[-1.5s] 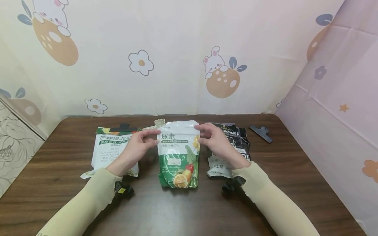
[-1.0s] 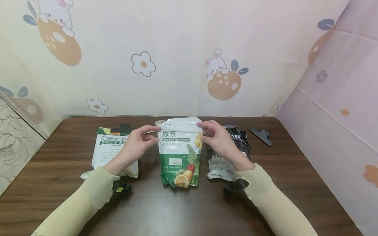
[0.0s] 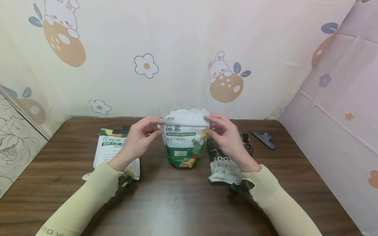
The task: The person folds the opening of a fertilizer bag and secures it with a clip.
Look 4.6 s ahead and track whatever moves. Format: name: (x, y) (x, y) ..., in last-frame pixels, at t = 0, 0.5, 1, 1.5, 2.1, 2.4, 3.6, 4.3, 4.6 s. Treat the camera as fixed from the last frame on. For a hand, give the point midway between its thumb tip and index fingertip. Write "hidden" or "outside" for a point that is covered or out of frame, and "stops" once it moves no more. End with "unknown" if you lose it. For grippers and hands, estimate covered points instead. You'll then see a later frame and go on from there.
green and white urea fertilizer bag: (185, 141) (185, 142) (184, 144) (184, 146) stops
right hand: (211, 125) (213, 121) (210, 127) (210, 131) (210, 133) (211, 132) (173, 132) (177, 133) (182, 135)

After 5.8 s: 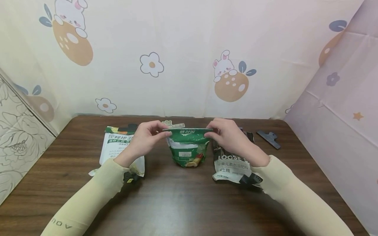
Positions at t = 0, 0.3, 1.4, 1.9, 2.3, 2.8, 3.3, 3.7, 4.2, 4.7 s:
piano-key patterned clip: (169, 125) (169, 125) (169, 125) (168, 126) (169, 126) (172, 124) (176, 120) (177, 116) (182, 114) (189, 121)
left hand: (175, 133) (174, 132) (174, 116) (172, 124) (168, 125) (173, 125) (177, 115) (178, 113) (182, 111) (187, 117)

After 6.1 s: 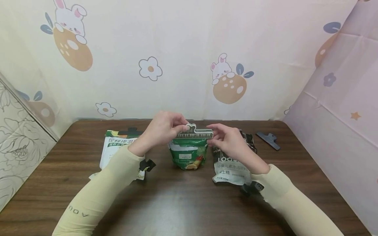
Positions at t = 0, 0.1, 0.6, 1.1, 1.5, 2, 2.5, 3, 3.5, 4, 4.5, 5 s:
green and white urea fertilizer bag: (188, 150) (188, 150) (188, 150) (188, 151) (187, 151) (187, 151) (187, 150) (187, 152) (188, 154) (186, 156) (185, 158) (184, 160)
piano-key patterned clip: (192, 132) (192, 133) (191, 132) (188, 131) (187, 131) (187, 131) (187, 131) (188, 132) (187, 131) (186, 130) (184, 136) (182, 139)
left hand: (193, 128) (194, 129) (193, 129) (186, 131) (175, 144) (176, 155) (180, 150) (180, 154) (179, 154) (178, 154) (179, 155) (177, 158)
right hand: (213, 135) (213, 136) (212, 138) (213, 141) (214, 143) (210, 148) (208, 152) (209, 154) (210, 156) (209, 158) (205, 157) (202, 159)

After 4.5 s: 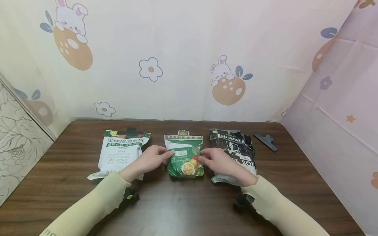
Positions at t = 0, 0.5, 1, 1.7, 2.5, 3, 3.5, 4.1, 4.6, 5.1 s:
piano-key patterned clip: (184, 136) (182, 140) (182, 140) (194, 142) stops
left hand: (179, 155) (176, 158) (173, 159) (183, 144) (213, 132) (226, 125) (230, 126) (226, 128) (225, 124) (226, 122)
right hand: (204, 158) (201, 160) (204, 158) (234, 146) (265, 138) (263, 140) (257, 145) (257, 148) (259, 146) (262, 145)

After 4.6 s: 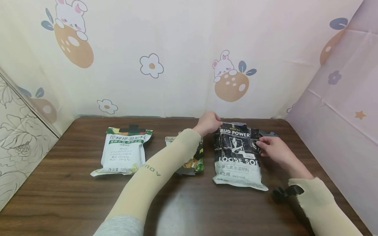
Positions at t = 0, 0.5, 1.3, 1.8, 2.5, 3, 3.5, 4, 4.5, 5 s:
black and white Bud Power fertilizer bag: (237, 155) (239, 154) (239, 148) (239, 143) (241, 137) (239, 138) stops
left hand: (227, 122) (228, 119) (231, 112) (234, 108) (238, 108) (237, 110) (243, 109) (246, 111) stops
right hand: (263, 143) (265, 143) (269, 136) (274, 133) (277, 131) (277, 134) (278, 135) (268, 121) (257, 116) (254, 113)

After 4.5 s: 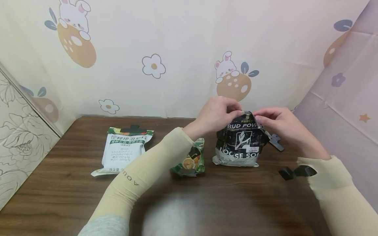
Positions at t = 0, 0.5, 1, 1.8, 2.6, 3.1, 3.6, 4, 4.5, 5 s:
left hand: (249, 113) (250, 113) (258, 113) (258, 115) (259, 117) (258, 119) (258, 120) stops
right hand: (260, 118) (257, 115) (259, 116) (258, 123) (268, 135) (269, 136) (269, 138) (273, 136) (283, 127) (284, 137)

